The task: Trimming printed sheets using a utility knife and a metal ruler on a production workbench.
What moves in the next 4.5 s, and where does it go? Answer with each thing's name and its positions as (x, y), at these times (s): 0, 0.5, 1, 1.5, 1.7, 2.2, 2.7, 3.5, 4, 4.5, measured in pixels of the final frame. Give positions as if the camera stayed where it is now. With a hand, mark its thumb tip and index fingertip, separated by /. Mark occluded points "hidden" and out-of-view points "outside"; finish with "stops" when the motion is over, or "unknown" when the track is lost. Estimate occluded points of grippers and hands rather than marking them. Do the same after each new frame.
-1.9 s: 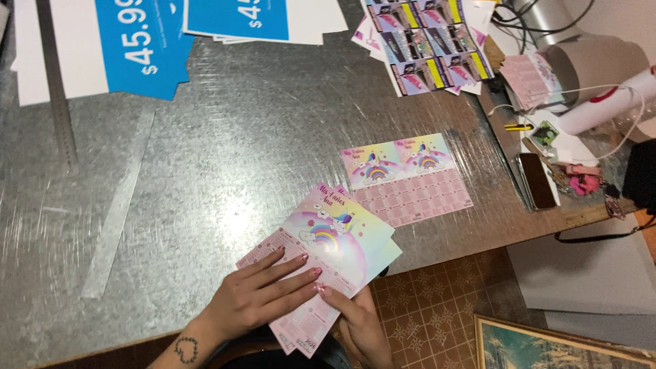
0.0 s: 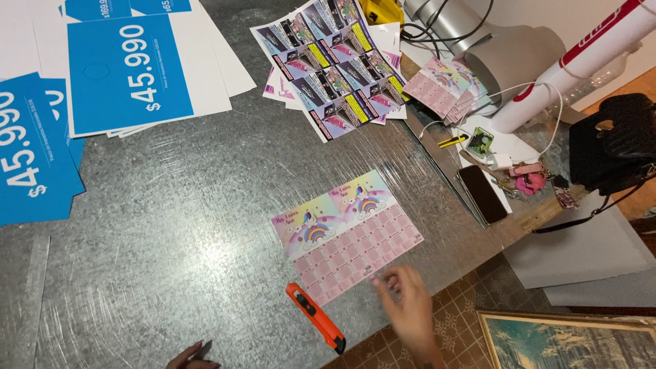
orange utility knife: (316, 317) (305, 308) (428, 270) (455, 225) (449, 215) (440, 208) (431, 204) stops
left hand: (198, 367)/(198, 340) outside/(197, 340) (237, 368)/(237, 331) (244, 367)/(247, 332) outside/(244, 338) outside/(244, 343) outside/(242, 343) stops
right hand: (375, 281)/(382, 279) (311, 317)/(318, 307) (410, 279)/(418, 275) (439, 220)/(436, 237) (434, 213)/(432, 216) (428, 206)/(425, 220) (419, 205)/(420, 216) (425, 205)/(425, 216) (419, 206)/(421, 214) (423, 202)/(422, 217)

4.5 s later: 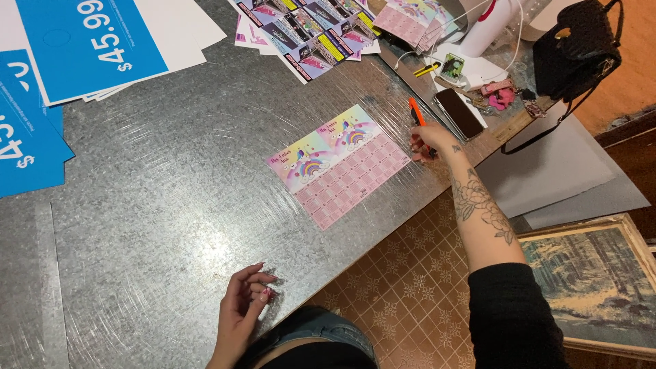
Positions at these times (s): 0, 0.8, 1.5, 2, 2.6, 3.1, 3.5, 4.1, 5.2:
orange utility knife: (421, 125) (430, 131) (439, 169) (432, 177) (433, 174) (444, 182) (396, 150) (348, 180) (292, 210)
sheet with two pink unicorn calendars: (338, 166) (338, 166) (338, 166) (338, 166) (326, 169) (345, 155) (330, 135) (235, 162) (203, 248)
shiny silver metal ruler: (49, 292) (49, 292) (49, 292) (49, 292) (49, 292) (49, 292) (49, 292) (49, 292) (38, 313)
left hand: (264, 291)/(263, 267) (265, 292)/(265, 268) (273, 287)/(269, 263) (370, 191)/(374, 170) (391, 155)/(408, 155) (418, 146)/(414, 144) (404, 87)/(409, 79) (183, 244)/(175, 223) (84, 368)/(33, 356)
right hand: (410, 129)/(411, 143) (418, 132)/(417, 145) (436, 174)/(443, 161) (433, 185)/(434, 173) (437, 182)/(436, 169) (415, 184)/(428, 186) (371, 148)/(383, 147) (316, 189)/(320, 180) (285, 232)/(292, 222)

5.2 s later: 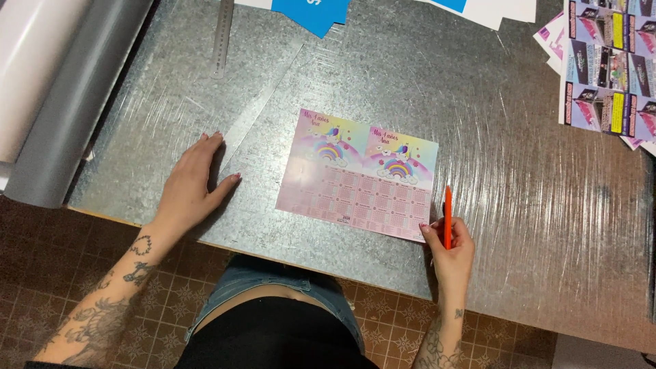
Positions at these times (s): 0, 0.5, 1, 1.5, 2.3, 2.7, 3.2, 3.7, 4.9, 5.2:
orange utility knife: (448, 218) (441, 222) (446, 227) (458, 232) (338, 301) stops
shiny silver metal ruler: (249, 118) (246, 151) (236, 111) (343, 162) (355, 171) stops
left hand: (236, 179)/(221, 141) (242, 276)/(227, 202) (247, 222)/(260, 210) (343, 291)/(359, 218) (344, 210)/(362, 142) (346, 209)/(362, 140) (346, 209)/(362, 140) (346, 209)/(362, 141) (346, 206)/(363, 137) (340, 213)/(365, 138)
right hand: (424, 227)/(435, 226) (419, 237)/(428, 232) (422, 233)/(434, 233) (445, 228)/(436, 245) (320, 289)/(318, 253) stops

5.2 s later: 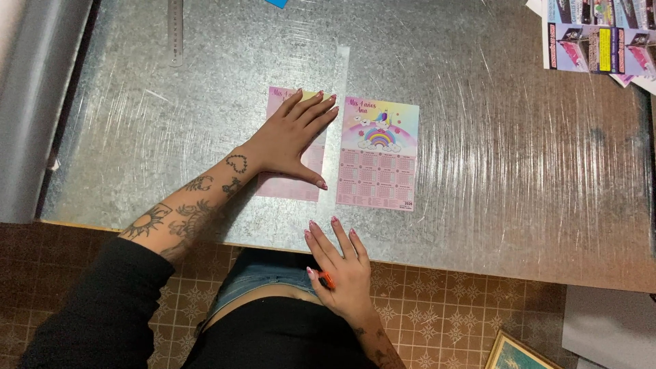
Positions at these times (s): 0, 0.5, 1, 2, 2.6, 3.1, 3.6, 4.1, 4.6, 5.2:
orange utility knife: (326, 280) (325, 280) (326, 279) (327, 279) (327, 279) (327, 279) (327, 278) (329, 275) (378, 149) (360, 117)
left hand: (323, 191)/(339, 109) (323, 191)/(338, 109) (328, 193)/(338, 109) (326, 193)/(338, 109) (326, 194)/(339, 109) (325, 194)/(339, 108) (326, 195)/(338, 108) (329, 199)/(340, 107) (333, 199)/(343, 107) (336, 196)/(346, 111)
right hand: (310, 266)/(304, 233) (309, 266)/(305, 232) (309, 267)/(305, 233) (311, 267)/(306, 233) (311, 266)/(306, 232) (310, 267)/(307, 233) (311, 265)/(306, 233) (310, 267)/(307, 232) (379, 171)/(381, 167) (359, 130)/(365, 109)

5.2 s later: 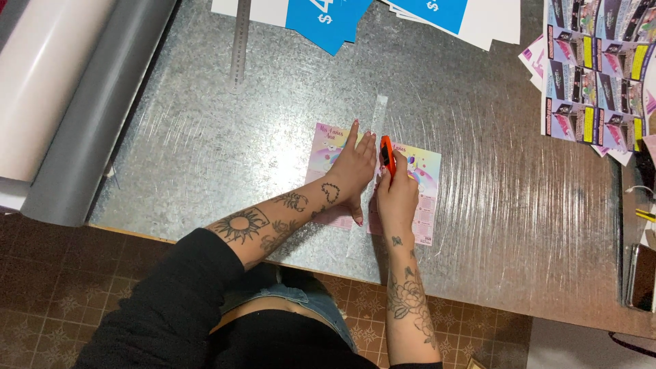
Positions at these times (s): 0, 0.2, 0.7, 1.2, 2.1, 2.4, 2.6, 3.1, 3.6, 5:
orange utility knife: (388, 160) (389, 159) (386, 160) (382, 170) (369, 239) (366, 260) (365, 264) (403, 198) (386, 160) (367, 260)
left hand: (359, 227)/(375, 153) (360, 227)/(375, 152) (359, 228)/(376, 155) (357, 228)/(374, 156) (353, 235)/(373, 158) (353, 237)/(372, 160) (352, 236)/(373, 162) (357, 233)/(374, 156) (357, 231)/(376, 154) (348, 236)/(373, 157)
right hand: (387, 172)/(393, 154) (388, 169)/(393, 154) (385, 174)/(389, 157) (382, 187)/(386, 168) (365, 259)/(374, 238) (362, 281)/(371, 259) (362, 286)/(370, 264) (401, 215)/(411, 191) (387, 175)/(391, 155) (363, 282)/(374, 256)

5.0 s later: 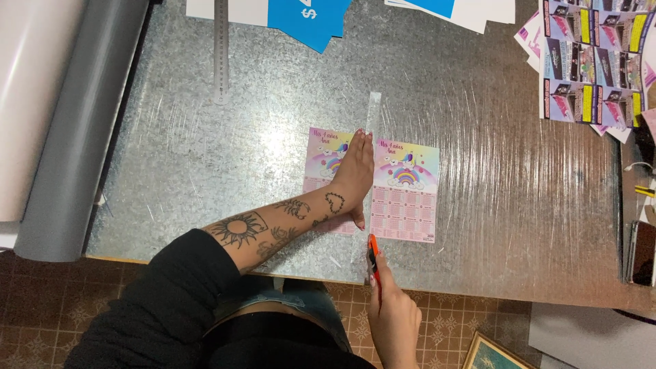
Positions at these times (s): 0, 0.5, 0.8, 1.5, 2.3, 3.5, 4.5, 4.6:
orange utility knife: (374, 260) (412, 235) (389, 153) (385, 165) (383, 175) (374, 251) (399, 269) (414, 272)
left hand: (353, 236)/(372, 154) (362, 231)/(377, 147) (360, 231)/(374, 152) (361, 232)/(374, 156) (360, 229)/(373, 152) (354, 236)/(371, 150) (362, 228)/(396, 153) (361, 231)/(390, 158)
right hand: (372, 283)/(380, 256) (410, 252)/(419, 225) (390, 168)/(395, 148) (386, 181)/(386, 159) (383, 191)/(385, 170) (375, 271)/(380, 242) (405, 289)/(406, 261) (417, 293)/(423, 264)

